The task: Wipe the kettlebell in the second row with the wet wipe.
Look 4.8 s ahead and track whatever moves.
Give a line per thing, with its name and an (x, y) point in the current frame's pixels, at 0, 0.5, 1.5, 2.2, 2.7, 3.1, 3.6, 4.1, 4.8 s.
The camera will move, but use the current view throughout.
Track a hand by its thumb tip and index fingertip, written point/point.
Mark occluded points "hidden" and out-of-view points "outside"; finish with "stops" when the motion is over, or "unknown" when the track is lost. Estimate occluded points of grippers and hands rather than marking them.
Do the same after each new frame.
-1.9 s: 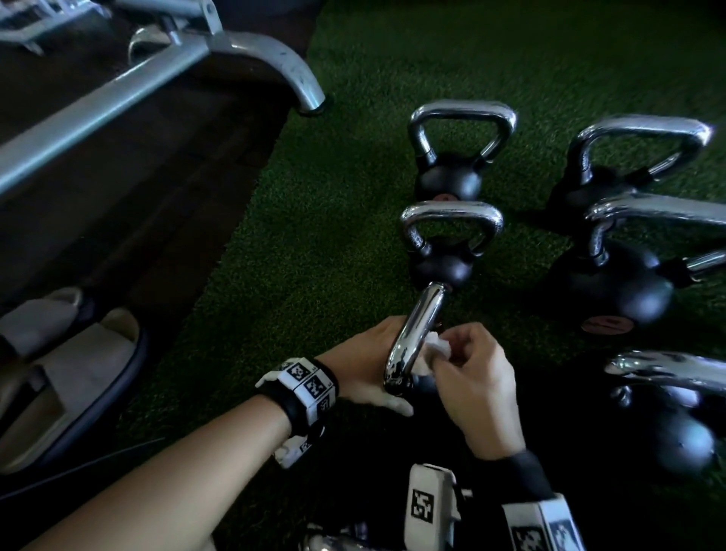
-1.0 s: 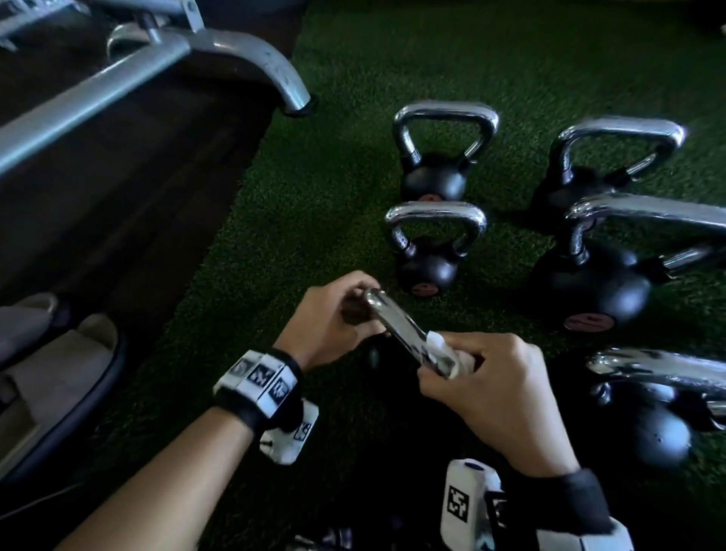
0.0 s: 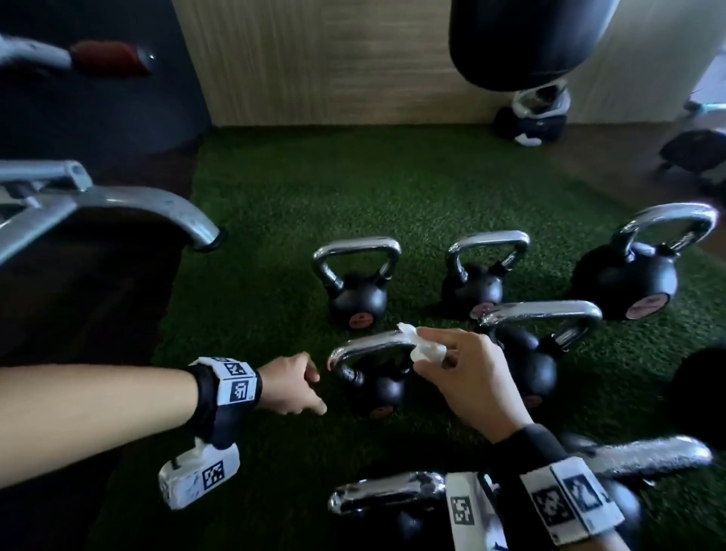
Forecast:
white wet wipe: (423, 344) (407, 332) (391, 332) (426, 356) (416, 387) (380, 367) (355, 337) (367, 335) (332, 382)
small black kettlebell with chrome handle: (375, 373) (367, 370) (365, 369) (371, 369) (373, 369) (353, 344) (353, 344) (375, 364) (371, 368)
left hand: (325, 412)/(317, 383) (370, 393)/(357, 376) (373, 370)/(371, 375) (373, 368)/(370, 365) (367, 380)/(361, 387) (352, 353)/(371, 348) (347, 339)/(354, 323) (355, 338)/(359, 325) (326, 370)/(339, 375)
right hand: (418, 368)/(415, 334) (405, 351)/(402, 330) (402, 349)/(392, 353) (419, 365)/(415, 355) (418, 400)/(417, 391) (387, 384)/(387, 365) (405, 380)/(423, 341) (389, 390)/(401, 371) (391, 392)/(406, 376)

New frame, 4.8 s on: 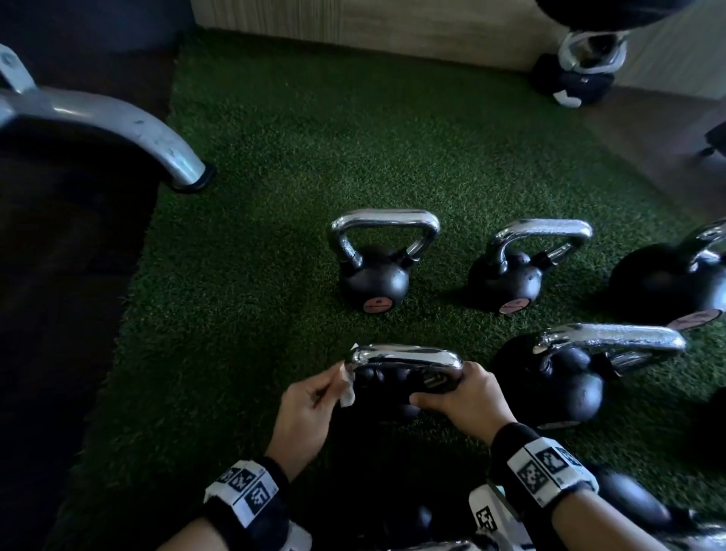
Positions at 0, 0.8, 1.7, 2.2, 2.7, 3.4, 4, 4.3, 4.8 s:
white wet wipe: (347, 386) (373, 337) (389, 319) (413, 373) (407, 411) (374, 328) (429, 319) (418, 335) (413, 333)
small black kettlebell with chrome handle: (399, 381) (396, 371) (397, 373) (401, 363) (397, 367) (399, 373) (399, 373) (401, 368) (390, 368)
left hand: (341, 373)/(354, 376) (371, 336)/(376, 353) (389, 330)/(380, 315) (410, 397)/(398, 381) (400, 424)/(404, 414) (360, 335)/(367, 332) (369, 384)/(367, 331) (426, 406)/(371, 337) (402, 419)/(388, 337)
right hand: (413, 400)/(431, 384) (418, 381)/(409, 363) (383, 383)/(398, 378) (393, 376)/(403, 384) (393, 380)/(399, 375) (384, 349)/(377, 309) (427, 327)/(427, 297) (409, 337)/(406, 324) (404, 325)/(401, 319)

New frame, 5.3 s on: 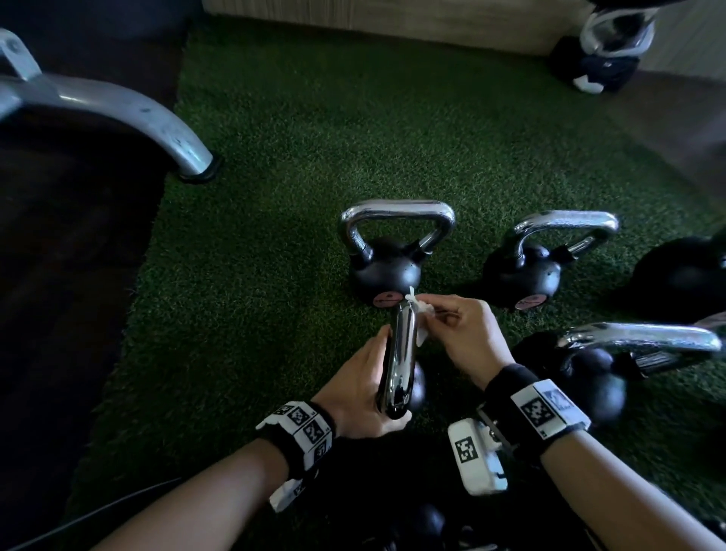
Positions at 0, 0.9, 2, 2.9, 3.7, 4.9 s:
white wet wipe: (420, 315) (400, 398) (416, 371) (396, 338) (402, 315) (486, 277)
small black kettlebell with chrome handle: (400, 366) (383, 353) (400, 373) (403, 374) (404, 373) (403, 381)
left hand: (409, 414)/(395, 328) (411, 402)/(400, 356) (408, 422)/(401, 349) (408, 424)/(406, 338) (415, 412)/(394, 352) (359, 312)/(384, 295)
right hand: (417, 318)/(409, 301) (391, 393)/(395, 375) (416, 360)/(399, 352) (416, 339)/(423, 338) (437, 331)/(400, 310) (476, 292)/(466, 270)

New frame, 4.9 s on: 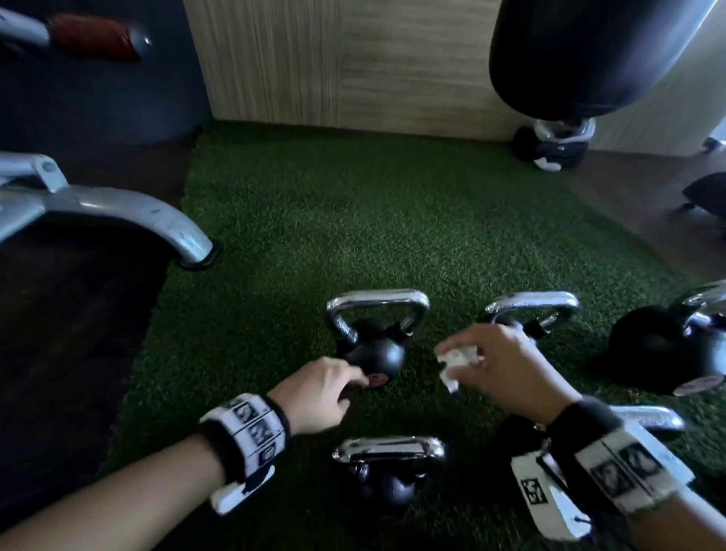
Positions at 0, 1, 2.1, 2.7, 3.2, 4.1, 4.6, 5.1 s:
white wet wipe: (456, 366) (386, 296) (427, 318) (405, 339) (391, 307) (358, 299) (326, 329) (326, 333)
left hand: (344, 399)/(367, 380) (389, 374)/(387, 320) (390, 378)/(388, 321) (402, 317)/(401, 335) (388, 290)/(392, 283) (350, 301)/(361, 284) (319, 326)/(332, 327) (341, 332)/(338, 348)
right hand: (449, 379)/(438, 359) (399, 292)/(381, 291) (418, 311)/(419, 318) (415, 341)/(413, 331) (416, 308)/(425, 305) (383, 341)/(397, 343) (387, 345)/(399, 342) (387, 345)/(393, 327)

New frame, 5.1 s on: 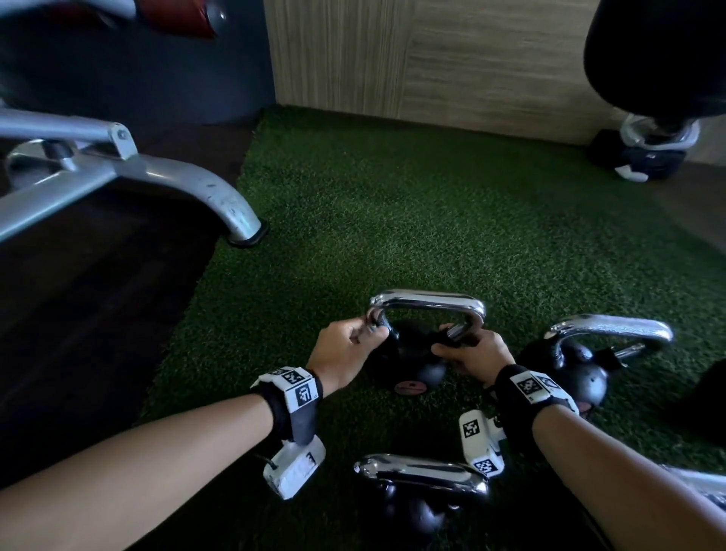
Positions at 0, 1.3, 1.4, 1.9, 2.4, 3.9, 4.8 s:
white wet wipe: (365, 329) (404, 294) (407, 281) (415, 287) (409, 351) (431, 280) (428, 308)
left hand: (381, 331)/(376, 347) (404, 288)/(405, 284) (406, 280)/(410, 268) (415, 291)/(418, 283) (415, 349)/(415, 337) (412, 264)/(431, 269) (404, 370)/(410, 334)
right hand: (429, 351)/(438, 333) (422, 358)/(416, 338) (422, 360)/(414, 337) (417, 362)/(411, 335) (422, 358)/(414, 339) (428, 278)/(435, 263) (423, 313)/(430, 304)

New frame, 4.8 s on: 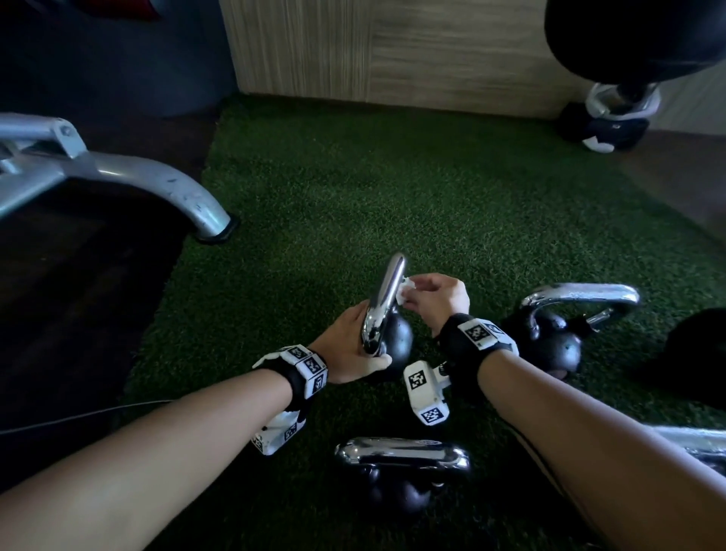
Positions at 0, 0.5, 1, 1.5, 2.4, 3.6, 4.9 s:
white wet wipe: (404, 291) (407, 275) (408, 261) (396, 275) hidden (392, 310) (383, 282)
left hand: (383, 355)/(387, 318) (390, 379)/(387, 307) (394, 366)/(383, 304) (399, 354)/(380, 284) (391, 370)/(382, 312) (389, 371)/(385, 303) (390, 373)/(374, 302)
right hand: (400, 296)/(405, 287) (402, 273)/(403, 267) (410, 267)/(407, 247) (396, 275)/(395, 259) (382, 324)/(380, 313) (391, 307)/(377, 301) (402, 275)/(404, 279)

